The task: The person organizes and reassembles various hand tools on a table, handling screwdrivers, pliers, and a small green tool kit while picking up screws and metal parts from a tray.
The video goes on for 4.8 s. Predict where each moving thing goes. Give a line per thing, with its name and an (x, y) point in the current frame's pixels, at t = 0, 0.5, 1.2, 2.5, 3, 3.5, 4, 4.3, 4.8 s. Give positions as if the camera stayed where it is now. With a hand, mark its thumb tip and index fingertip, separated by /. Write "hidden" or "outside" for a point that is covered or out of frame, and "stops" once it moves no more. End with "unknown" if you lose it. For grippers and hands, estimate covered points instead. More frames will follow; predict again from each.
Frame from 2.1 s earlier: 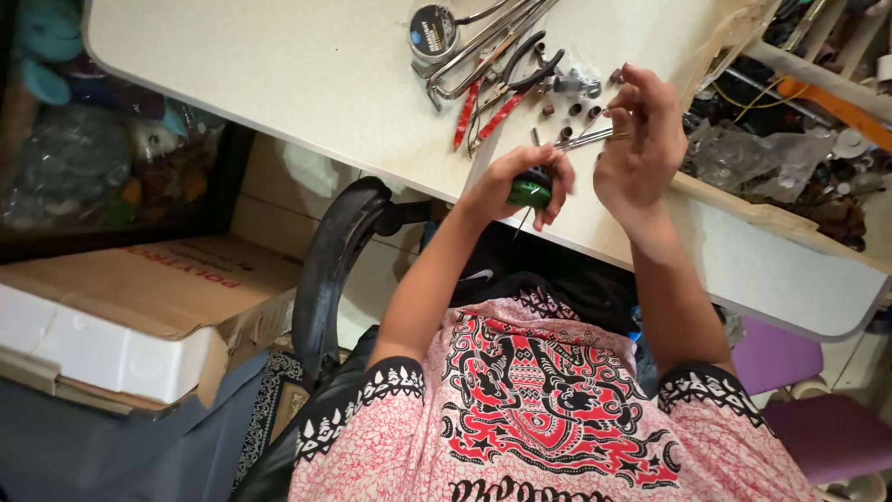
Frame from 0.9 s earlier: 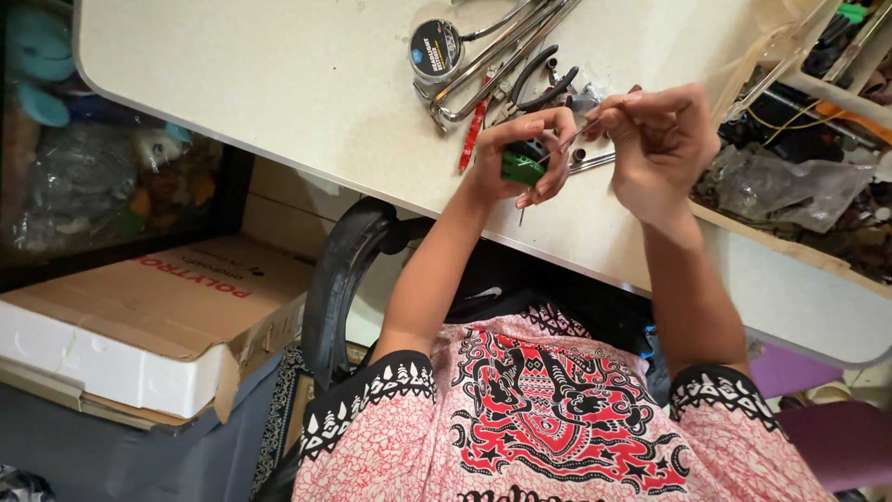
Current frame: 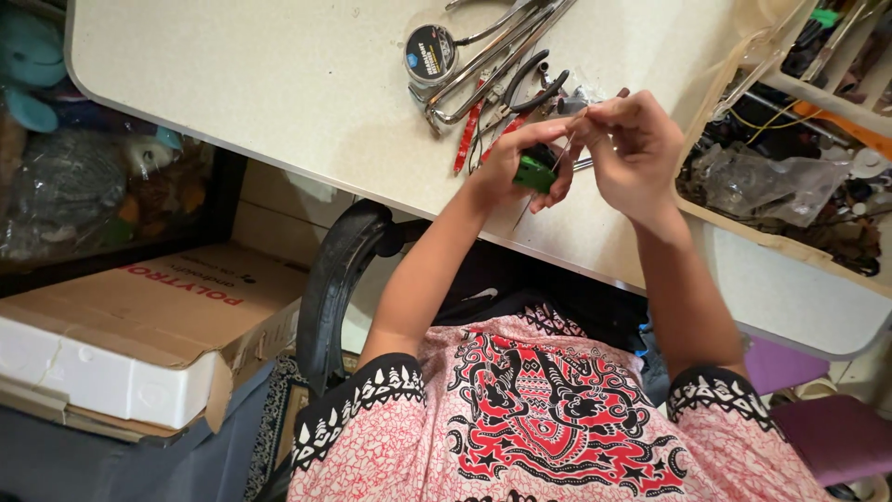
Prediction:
tiny thin hex key: (564, 151) (563, 149) (552, 176) hidden hidden hidden hidden hidden hidden
left hand: (551, 122)/(597, 125) (559, 118)/(606, 126) (563, 128)/(605, 141) (556, 106)/(587, 142) (556, 105)/(592, 147) (554, 109)/(584, 145) (549, 110)/(576, 149) stops
right hand: (582, 125)/(597, 118) (549, 190)/(623, 110) (552, 199)/(632, 134) (552, 182)/(639, 124) (553, 177)/(630, 124) (555, 176)/(611, 123) (550, 177)/(566, 152) (552, 180)/(570, 157) (550, 185)/(570, 164)

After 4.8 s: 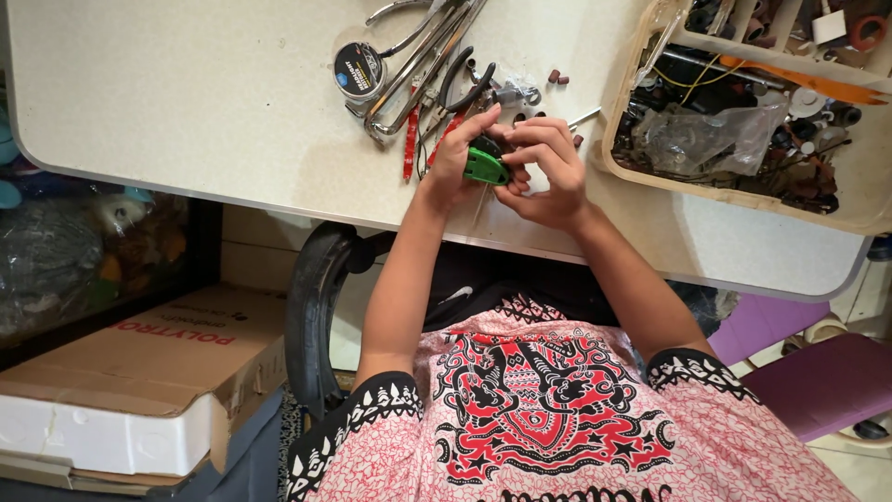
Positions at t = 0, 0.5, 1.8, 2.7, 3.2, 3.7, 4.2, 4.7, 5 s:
green and black hex key holder: (485, 163) (471, 179) (573, 186) (572, 193) (575, 192) (579, 191) (574, 201) (569, 207) (566, 211)
short thin hex key: hidden (533, 141) (533, 141) (533, 141) (531, 152) (518, 119) (529, 169) (532, 176) (538, 181)
left hand: (488, 107)/(520, 144) (474, 129)/(520, 161) (501, 182)/(488, 170) (502, 167)/(489, 160) (484, 162)/(485, 161) (482, 160)/(472, 149) (475, 150)/(495, 143) (484, 153)/(505, 151) (488, 152)/(512, 154)
right hand: (499, 181)/(511, 158) (521, 216)/(536, 195) (571, 194)/(566, 183) (574, 200)/(566, 184) (577, 198)/(568, 183) (577, 201)/(573, 182) (576, 212)/(571, 177) (569, 219)/(568, 181) (567, 223)/(563, 187)

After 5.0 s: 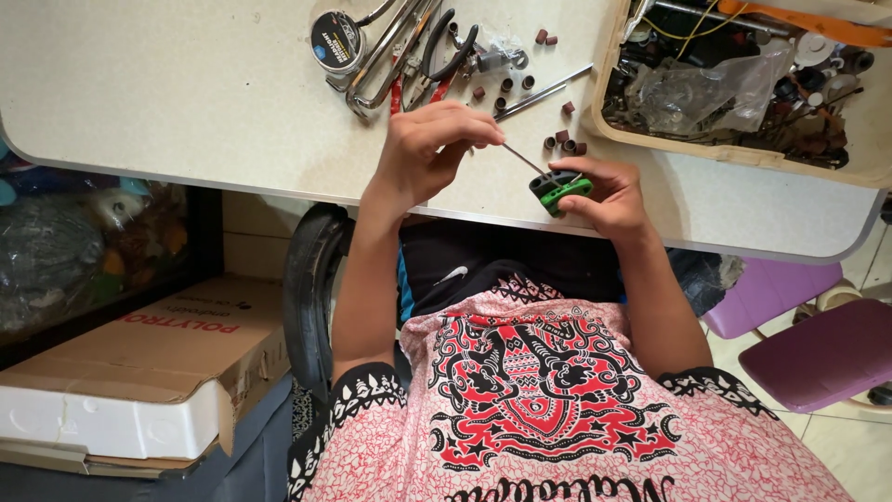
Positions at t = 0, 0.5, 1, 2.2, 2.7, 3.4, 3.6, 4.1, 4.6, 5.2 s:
green and black hex key holder: (560, 191) (561, 181) (553, 174) (534, 155) (548, 161) (540, 182) stops
short thin hex key: (524, 159) (553, 157) (547, 153) (519, 135) (541, 148) (556, 182) hidden hidden hidden hidden
medium silver hex key: (528, 105) (528, 105) (528, 105) (528, 105) (528, 105) (528, 105) (528, 105) (528, 105) (528, 105) (515, 123)
left hand: (473, 131)/(496, 132) (546, 142)/(548, 121) (532, 127)/(544, 132) (504, 115)/(508, 98) (523, 135)/(537, 122) (542, 168)/(546, 159) (544, 169)/(546, 162) (471, 122)/(475, 103) (462, 117)/(467, 116) (466, 129)/(464, 131)
right hand: (561, 203)/(556, 166) (562, 190)/(559, 157) (549, 181)/(551, 152) (554, 175)/(554, 136) (562, 175)/(563, 141) (554, 195)/(553, 166) (556, 192)/(556, 162) (563, 189)/(558, 161) stops

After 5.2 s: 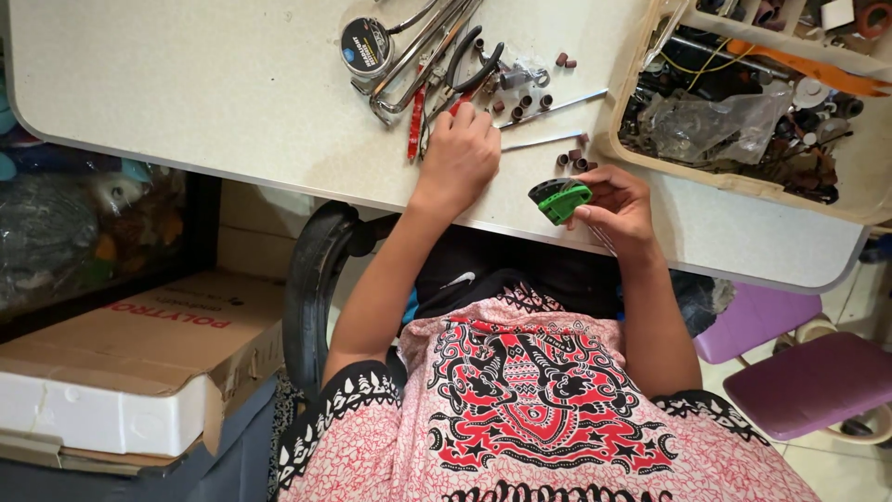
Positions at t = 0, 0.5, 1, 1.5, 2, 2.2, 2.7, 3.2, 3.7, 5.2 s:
green and black hex key holder: (560, 199) (563, 196) (563, 196) (569, 193) (565, 200) (563, 200) (559, 201) (564, 204) (578, 182) (522, 214)
medium silver hex key: (541, 142) (497, 121) (533, 169) (518, 172) (525, 172) (527, 174) (541, 168) (545, 173) (549, 140) (518, 207)
left hand: (487, 144)/(485, 145) (474, 147)/(467, 140) (478, 165)/(486, 150) (462, 143)/(476, 138) (463, 146)/(484, 136) (467, 147)/(490, 139) (503, 128)/(516, 106) (506, 129)/(506, 89) (516, 89)/(525, 59) (523, 121)/(567, 139)
right hand: (579, 209)/(578, 183) (583, 207)/(582, 181) (584, 209)/(581, 178) (591, 207)/(580, 169) (587, 212)/(578, 174) (585, 212)/(576, 176) (580, 212)/(578, 179) (585, 217)/(580, 184) (594, 203)/(599, 168) (543, 223)/(537, 192)

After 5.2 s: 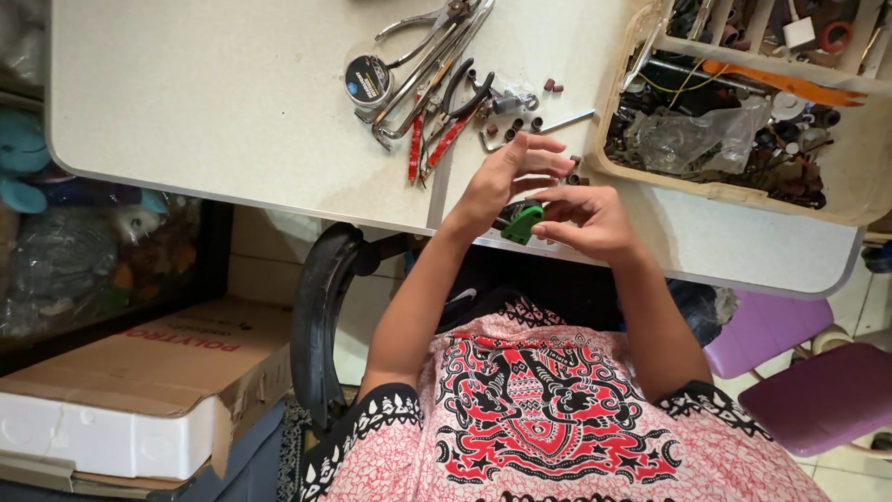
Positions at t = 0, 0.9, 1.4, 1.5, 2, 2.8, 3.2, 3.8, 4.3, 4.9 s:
green and black hex key holder: (520, 222) (529, 201) (525, 208) (527, 204) (539, 202) (547, 199) (546, 200) (543, 195) (551, 187) (551, 189)
long silver hex key: (546, 130) (546, 130) (546, 130) (546, 130) (555, 130) (476, 114) (476, 148) (497, 152) (505, 144) (515, 148)
left hand: (515, 134)/(558, 149) (524, 197)/(530, 180) (516, 196)/(523, 187) (501, 172)/(507, 158) (489, 152)/(489, 152) (405, 135)/(410, 130) (405, 132)/(404, 96) (431, 86)/(431, 63) (458, 79)/(465, 52) (480, 87)/(490, 67)
right hand: (540, 230)/(533, 201) (543, 214)/(543, 186) (539, 221)/(538, 193) (545, 218)/(546, 189) (557, 213)/(558, 187) (566, 211)/(567, 187) (564, 210)/(566, 186) (560, 208)/(558, 183) (567, 201)/(566, 172) (566, 200)/(566, 174)

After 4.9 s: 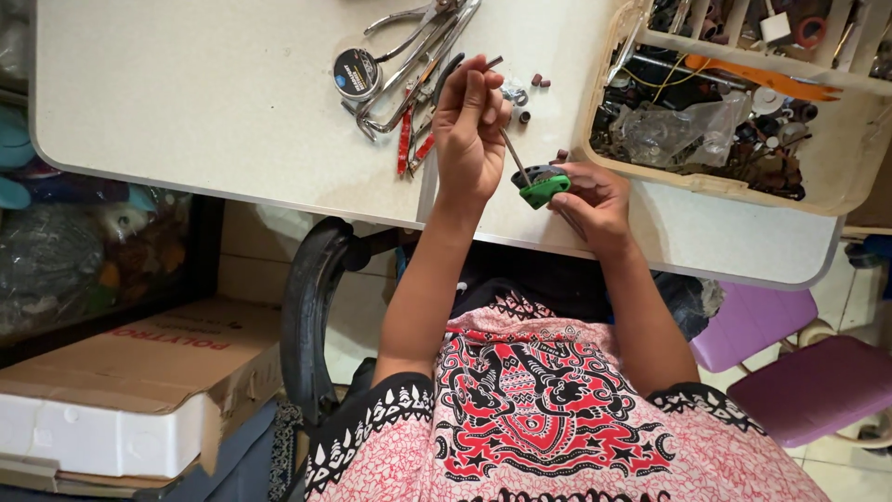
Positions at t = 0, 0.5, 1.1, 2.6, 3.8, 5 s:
green and black hex key holder: (542, 184) (548, 181) (535, 195) (529, 200) (403, 191) (429, 205)
long silver hex key: (507, 142) (524, 162) (513, 187) (549, 226) hidden hidden
large thick silver hex key: (413, 64) (413, 64) (413, 64) (413, 64) (356, 98) (392, 96)
left hand: (472, 83)/(481, 63) (485, 105)/(495, 94) (503, 140)/(507, 108) (534, 195)/(534, 187) (416, 188)/(427, 182) (402, 173)/(458, 190)
right hand: (557, 195)/(557, 169) (565, 192)/(562, 168) (552, 203)/(550, 177) (542, 210)/(541, 181) (422, 101)/(413, 92) (479, 73)/(481, 53)

